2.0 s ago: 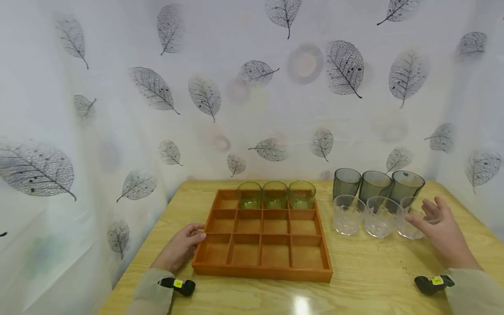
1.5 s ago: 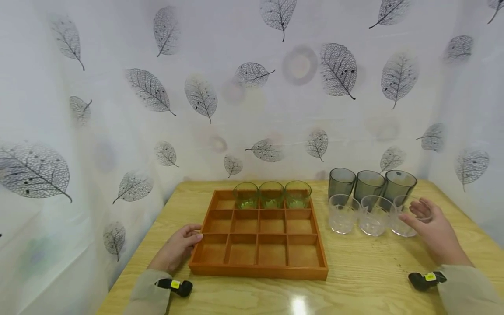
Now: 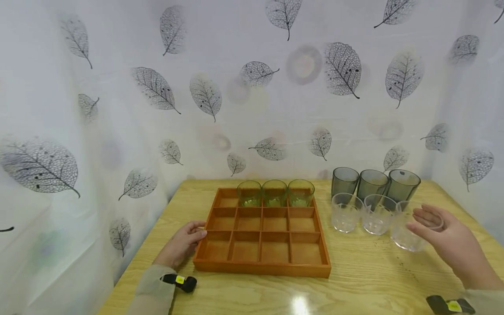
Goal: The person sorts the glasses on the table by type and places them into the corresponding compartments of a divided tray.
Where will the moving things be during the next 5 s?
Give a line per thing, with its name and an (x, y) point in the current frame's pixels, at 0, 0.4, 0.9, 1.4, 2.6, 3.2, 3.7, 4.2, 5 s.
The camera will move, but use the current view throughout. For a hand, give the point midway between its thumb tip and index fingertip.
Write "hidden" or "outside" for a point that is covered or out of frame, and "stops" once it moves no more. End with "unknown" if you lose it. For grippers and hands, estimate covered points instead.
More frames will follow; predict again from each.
clear glass: (414, 226) (394, 216) (360, 206) (322, 206) (259, 204) (252, 208) (251, 213) (249, 213) (246, 214)
right hand: (415, 213) (396, 204) (359, 194) (320, 193) (257, 196) (251, 200) (250, 208) stops

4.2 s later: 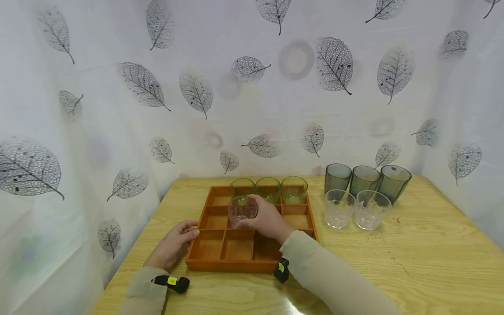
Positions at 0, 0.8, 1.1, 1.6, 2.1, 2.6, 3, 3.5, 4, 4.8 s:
right hand: (241, 209) (243, 208) (244, 203) (253, 198) (268, 192) (287, 188) (308, 185) (347, 185) (378, 188) (376, 197)

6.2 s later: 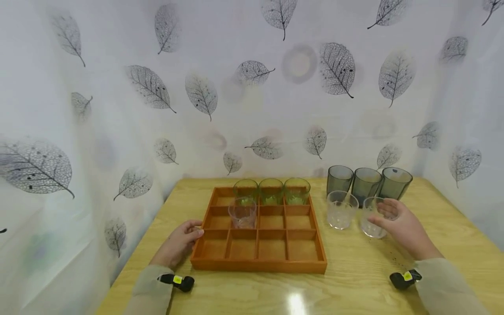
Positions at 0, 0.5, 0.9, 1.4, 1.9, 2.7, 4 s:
clear glass: (378, 217) (378, 219) (367, 218) (343, 215) (319, 209) (290, 206) (273, 212)
right hand: (377, 207) (377, 209) (363, 208) (339, 204) (316, 200) (286, 196) (269, 205)

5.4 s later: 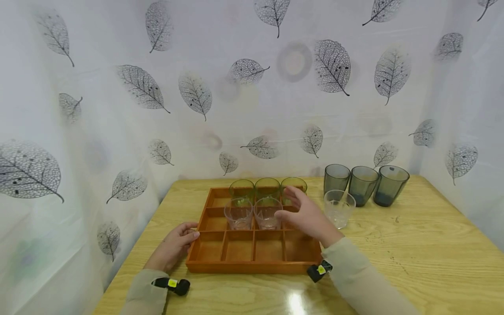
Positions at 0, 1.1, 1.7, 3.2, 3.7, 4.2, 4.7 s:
clear glass: (339, 209) (339, 209) (339, 209) (339, 212) (332, 208) (321, 203) (306, 208)
right hand: (280, 198) (329, 187) (348, 191) (337, 201) (331, 198) (321, 195) (307, 201)

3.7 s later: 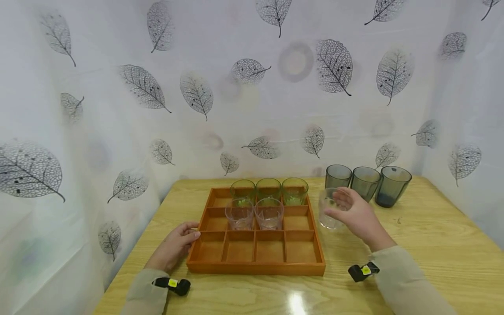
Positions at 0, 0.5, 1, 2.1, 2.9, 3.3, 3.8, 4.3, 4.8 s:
clear glass: (334, 209) (322, 204) (307, 208) (300, 214) stops
right hand: (332, 199) (322, 195) (308, 201) (299, 209) (307, 206) (315, 200) (347, 185) (380, 175) (405, 166)

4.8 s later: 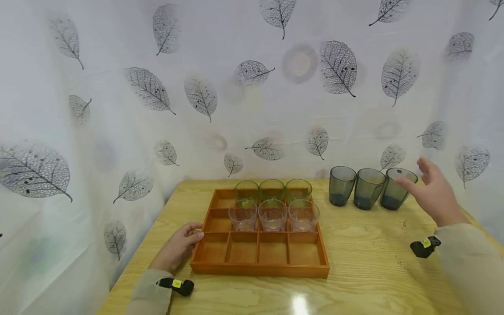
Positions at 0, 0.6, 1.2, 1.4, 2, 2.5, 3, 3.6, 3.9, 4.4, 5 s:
tall dark gray glass: (398, 188) (398, 188) (396, 188) (397, 188) (398, 191) (400, 198) (397, 205) (367, 211) (353, 213) (329, 218) (283, 222)
right hand: (411, 167) (409, 170) (404, 171) (401, 172) (401, 177) (402, 184) (400, 193) (367, 197) (352, 198) (325, 203) (278, 209)

